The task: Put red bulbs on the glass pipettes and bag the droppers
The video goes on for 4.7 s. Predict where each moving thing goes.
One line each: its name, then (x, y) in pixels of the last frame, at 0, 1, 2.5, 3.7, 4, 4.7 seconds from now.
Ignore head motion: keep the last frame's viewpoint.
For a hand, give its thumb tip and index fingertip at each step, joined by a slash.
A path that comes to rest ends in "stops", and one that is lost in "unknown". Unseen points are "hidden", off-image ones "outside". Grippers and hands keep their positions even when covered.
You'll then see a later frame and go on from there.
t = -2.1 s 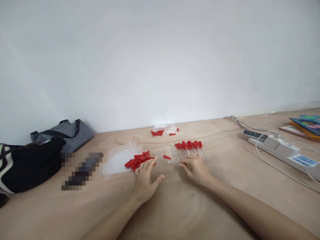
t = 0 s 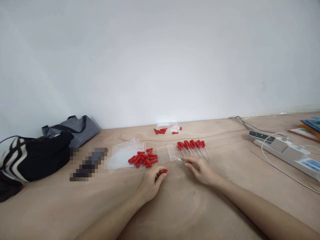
red rubber bulb: (163, 171) (163, 175) (165, 176) (179, 146) hidden hidden
clear glass pipette: (181, 160) (174, 174) (174, 176) hidden hidden hidden
left hand: (164, 173)/(166, 171) (165, 176)/(167, 178) (166, 175)/(168, 176) (157, 168)/(158, 167) (153, 164)/(154, 163) (150, 145)/(149, 147)
right hand: (187, 163)/(182, 160) (182, 173)/(177, 176) (178, 176)/(180, 177) (181, 152)/(183, 155) (181, 151)/(184, 155) (181, 152)/(182, 151)

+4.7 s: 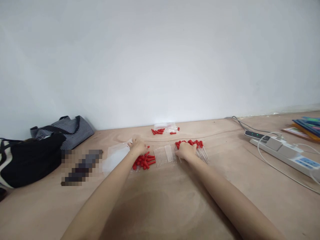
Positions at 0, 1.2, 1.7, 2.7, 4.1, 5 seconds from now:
red rubber bulb: (148, 147) (162, 174) (162, 177) (165, 180) hidden hidden
clear glass pipette: hidden (173, 173) (172, 177) (173, 180) hidden hidden
red rubber bulb: hidden hidden hidden hidden (148, 154) (164, 176)
left hand: (148, 146)/(147, 148) (164, 176)/(166, 175) (165, 178)/(166, 181) (167, 180)/(168, 184) (151, 150)/(146, 154) (164, 177)/(167, 178)
right hand: (180, 153)/(180, 152) (179, 177)/(172, 176) (176, 179)/(173, 181) (174, 178)/(174, 183) (179, 151)/(179, 153) (183, 174)/(173, 172)

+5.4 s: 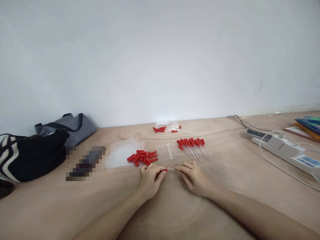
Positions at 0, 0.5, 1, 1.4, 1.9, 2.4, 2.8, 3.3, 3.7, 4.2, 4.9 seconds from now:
red rubber bulb: (164, 170) (164, 172) (164, 175) (164, 177) (165, 177) (165, 177) (160, 170) (161, 172) (173, 151) (198, 142) hidden
clear glass pipette: (174, 169) (173, 173) (173, 173) (173, 176) (172, 176) (172, 177) (172, 174) (173, 177) (183, 156) (203, 150) hidden
left hand: (165, 172)/(167, 173) (165, 173)/(168, 175) (167, 176)/(168, 179) (166, 177)/(167, 181) (167, 177)/(168, 181) (168, 178)/(168, 182) (164, 169)/(166, 164) (158, 166)/(161, 165) (148, 159)/(150, 156) (148, 159)/(150, 156) (150, 151)/(151, 151)
right hand: (182, 173)/(172, 171) (178, 176)/(173, 177) (182, 174)/(173, 175) (180, 176)/(175, 179) (175, 175)/(177, 182) (174, 174)/(176, 185) (179, 169)/(176, 174) (173, 183)/(175, 177) (187, 156)/(186, 159) (198, 146)/(198, 146) (179, 148)/(181, 150)

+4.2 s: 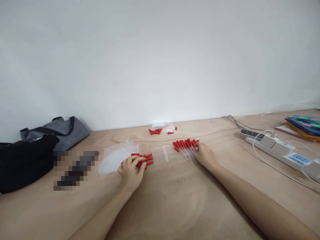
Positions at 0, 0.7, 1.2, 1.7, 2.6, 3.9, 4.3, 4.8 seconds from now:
red rubber bulb: hidden hidden (150, 151) (160, 172) (159, 176) (159, 178) (173, 148) hidden
clear glass pipette: hidden hidden (173, 149) (177, 167) (169, 176) (169, 178) (179, 155) hidden
left hand: (143, 163)/(145, 160) (145, 155)/(146, 155) (149, 152)/(149, 153) (160, 174)/(163, 174) (161, 177)/(163, 180) (163, 179)/(164, 182) (155, 172)/(155, 161) (141, 150)/(140, 149)
right hand: (194, 148)/(194, 148) (175, 150)/(177, 152) (175, 149)/(176, 150) (182, 170)/(177, 171) (174, 177)/(171, 181) (172, 181)/(170, 181) (180, 159)/(176, 155) (175, 151)/(176, 153)

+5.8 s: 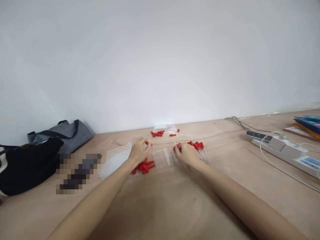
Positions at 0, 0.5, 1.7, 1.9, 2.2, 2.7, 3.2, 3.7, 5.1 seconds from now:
red rubber bulb: (150, 145) (158, 183) (159, 188) (159, 189) (161, 189) (162, 177) (176, 151) hidden hidden
clear glass pipette: (176, 144) (179, 170) (171, 184) (170, 185) (170, 187) (174, 179) hidden hidden hidden
red rubber bulb: hidden hidden hidden hidden hidden hidden hidden (148, 168) (163, 177)
left hand: (148, 144)/(148, 146) (161, 184)/(161, 181) (164, 186)/(164, 189) (164, 188)/(164, 192) (164, 188)/(165, 192) (160, 181)/(161, 172) (147, 171)/(147, 164) (151, 167)/(152, 165) (163, 179)/(167, 179)
right hand: (178, 149)/(179, 152) (184, 175)/(178, 173) (177, 184)/(171, 185) (174, 184)/(173, 188) (173, 184)/(173, 190) (177, 179)/(174, 180) (181, 154)/(181, 155) (176, 154)/(177, 154) (180, 181)/(173, 180)

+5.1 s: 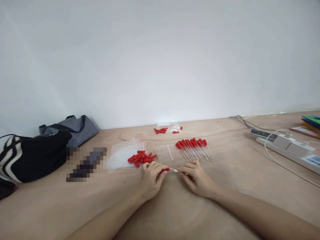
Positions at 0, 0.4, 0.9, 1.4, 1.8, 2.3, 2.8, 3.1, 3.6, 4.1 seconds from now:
red rubber bulb: (166, 170) (165, 173) (166, 176) (166, 178) (165, 175) (166, 173) (179, 146) hidden hidden hidden
clear glass pipette: (178, 171) (175, 172) (176, 175) (176, 176) (176, 174) (178, 173) (184, 153) hidden hidden hidden
red rubber bulb: hidden hidden hidden hidden hidden hidden hidden hidden (149, 159) (164, 169)
left hand: (166, 171)/(170, 172) (168, 173)/(169, 176) (170, 175)/(170, 179) (171, 178)/(171, 181) (169, 176)/(169, 179) (168, 174)/(169, 170) (147, 155)/(148, 155) (150, 158)/(151, 158) (148, 159)/(152, 159) (162, 168)/(166, 170)
right hand: (182, 174)/(175, 173) (182, 174)/(175, 175) (181, 174)/(178, 178) (179, 176)/(180, 182) (182, 174)/(181, 178) (182, 172)/(183, 177) (186, 149)/(187, 149) (181, 150)/(183, 150) (178, 151)/(180, 150) (186, 158)/(185, 161)

